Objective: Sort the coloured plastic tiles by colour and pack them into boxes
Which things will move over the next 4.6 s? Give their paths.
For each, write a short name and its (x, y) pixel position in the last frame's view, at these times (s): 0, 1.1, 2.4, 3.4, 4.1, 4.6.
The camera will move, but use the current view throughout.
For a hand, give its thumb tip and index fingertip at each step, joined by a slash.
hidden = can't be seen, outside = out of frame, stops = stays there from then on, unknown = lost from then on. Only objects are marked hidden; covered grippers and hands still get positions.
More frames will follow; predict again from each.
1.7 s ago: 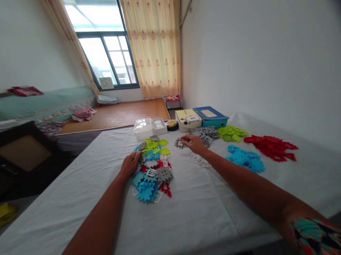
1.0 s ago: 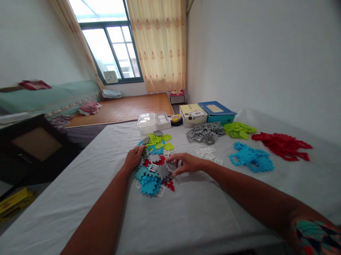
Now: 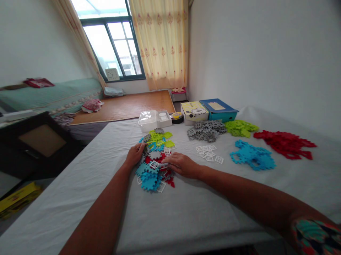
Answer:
right hand: (168, 166)/(161, 164) (168, 167)/(166, 164) (163, 170)/(163, 165) (187, 148)/(186, 150) (275, 124)/(275, 123) (165, 165)/(159, 162)

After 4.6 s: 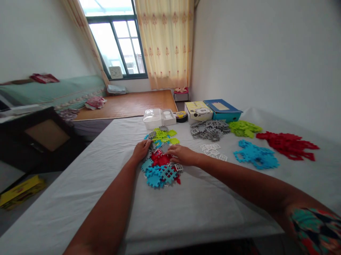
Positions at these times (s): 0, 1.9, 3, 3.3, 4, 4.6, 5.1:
lime green tile: hidden hidden (174, 140) (174, 140) (178, 143) (180, 143) (201, 122)
right hand: (170, 161)/(165, 157) (162, 130)/(163, 126) (170, 160)/(169, 150) (173, 150)/(171, 146) (181, 145)/(178, 141) (182, 149)/(179, 141) (191, 132)/(190, 127)

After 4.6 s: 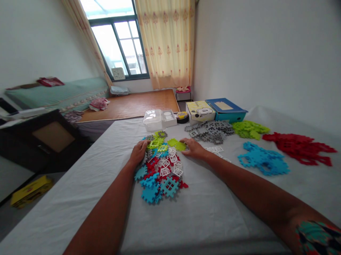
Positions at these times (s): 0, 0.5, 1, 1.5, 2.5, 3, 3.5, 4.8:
lime green tile: (180, 147) (202, 125) (200, 127) (200, 127) (200, 127) (200, 127) (202, 126) hidden
lime green tile: (173, 143) (173, 143) (173, 143) (173, 143) (173, 143) (173, 143) (197, 130) hidden
blue four-hole tile: (170, 186) (170, 186) (163, 175) (160, 169) stops
right hand: (182, 153)/(179, 143) (192, 135)/(191, 129) (167, 177)/(158, 177) (172, 140)/(170, 135) (171, 122)/(166, 112) (181, 150)/(175, 147) (203, 135)/(200, 135) (215, 142)/(211, 139)

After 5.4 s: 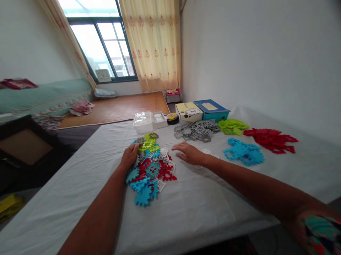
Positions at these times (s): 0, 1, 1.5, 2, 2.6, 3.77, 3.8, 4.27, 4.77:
right hand: (176, 154)/(172, 150) (180, 148)/(177, 143) (196, 149)/(197, 149) (181, 148)/(177, 145) (187, 148)/(185, 147) (182, 150)/(180, 150) (183, 148)/(181, 149) (187, 145)/(184, 145) (181, 152)/(179, 153)

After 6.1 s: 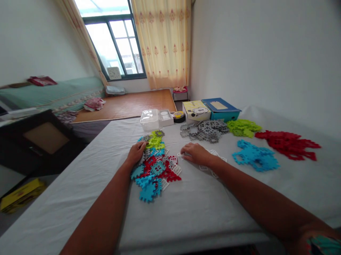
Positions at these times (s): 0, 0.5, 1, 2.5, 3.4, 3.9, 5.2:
white window tile: (180, 156) (184, 157) (197, 156) hidden hidden hidden hidden
left hand: (146, 144)/(149, 144) (145, 142)/(147, 143) (144, 141)/(145, 143) (141, 142)/(144, 139) (138, 147)/(144, 143) stops
right hand: (182, 158)/(181, 156) (188, 151)/(186, 149) (191, 149)/(193, 151) (174, 146)/(165, 140) (182, 154)/(171, 144) (180, 161)/(176, 149) unknown

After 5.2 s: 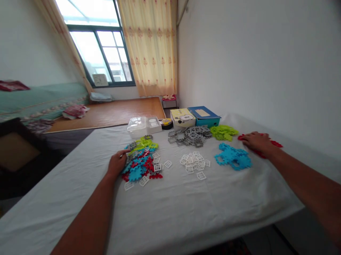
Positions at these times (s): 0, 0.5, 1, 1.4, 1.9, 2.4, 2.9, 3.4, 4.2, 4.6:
red plastic tile: hidden hidden (161, 157) (255, 136) hidden hidden hidden hidden hidden hidden
white window tile: hidden hidden hidden (168, 165) (168, 165) (176, 161) (183, 161) hidden hidden hidden
white window tile: hidden hidden hidden hidden hidden hidden hidden hidden (168, 162) (182, 153)
left hand: (126, 154)/(130, 151) (132, 151)/(137, 150) (128, 152)/(133, 151) (129, 152)/(133, 152) (129, 152)/(133, 152) stops

